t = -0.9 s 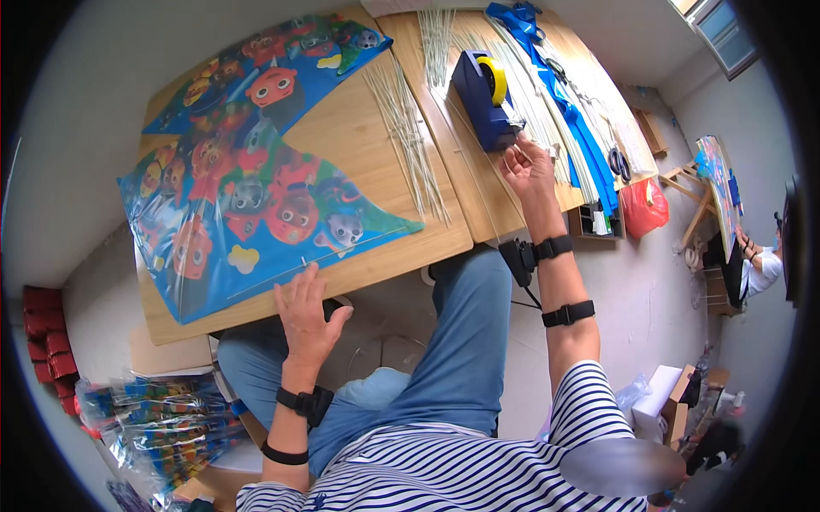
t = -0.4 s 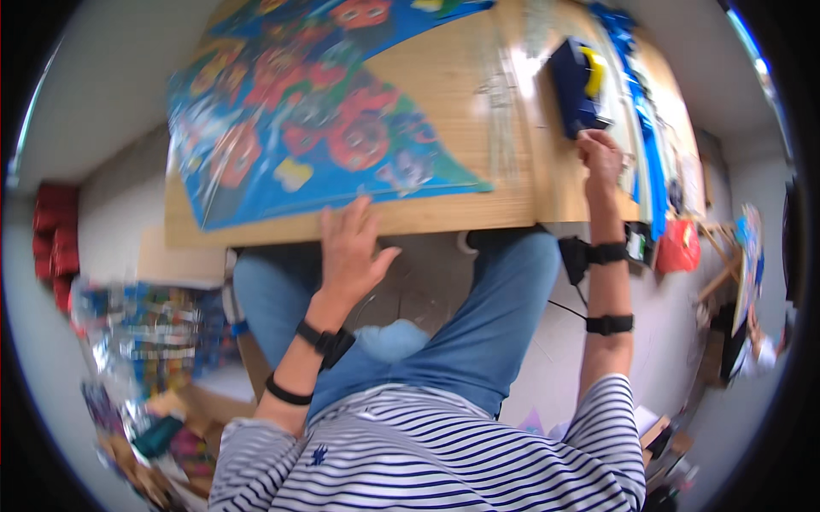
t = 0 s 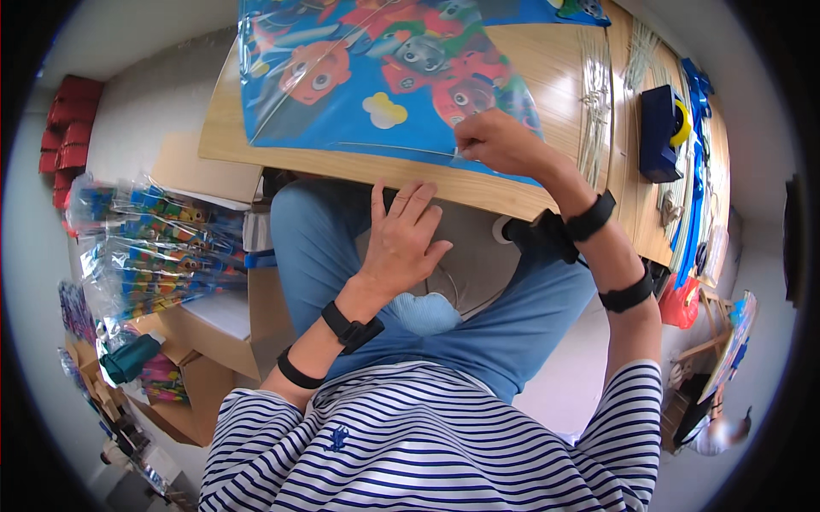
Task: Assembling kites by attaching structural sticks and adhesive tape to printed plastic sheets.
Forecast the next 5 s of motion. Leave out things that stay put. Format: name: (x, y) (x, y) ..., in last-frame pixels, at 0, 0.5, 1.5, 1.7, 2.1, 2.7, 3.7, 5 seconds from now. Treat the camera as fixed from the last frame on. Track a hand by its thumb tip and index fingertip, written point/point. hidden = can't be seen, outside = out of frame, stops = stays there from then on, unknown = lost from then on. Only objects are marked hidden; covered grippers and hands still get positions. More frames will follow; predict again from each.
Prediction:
blue cartoon-printed kite sheet: (384, 61) (384, 61) (384, 61) (384, 61) (378, 73) outside (370, 84) (366, 98)
left hand: (442, 247)/(437, 218) (454, 228)/(447, 202) (461, 226)/(455, 189) (444, 233)/(442, 198) (295, 228)/(276, 193) (171, 115)/(159, 99) (233, 42)/(227, 25) (505, 277)/(517, 225)
right hand: (471, 149)/(474, 147) (458, 144)/(457, 144) (455, 152)/(468, 141) (445, 168)/(454, 146) (457, 202)/(450, 185) (761, 147)/(763, 102) (555, 76)/(556, 73) (611, 230)/(611, 211)

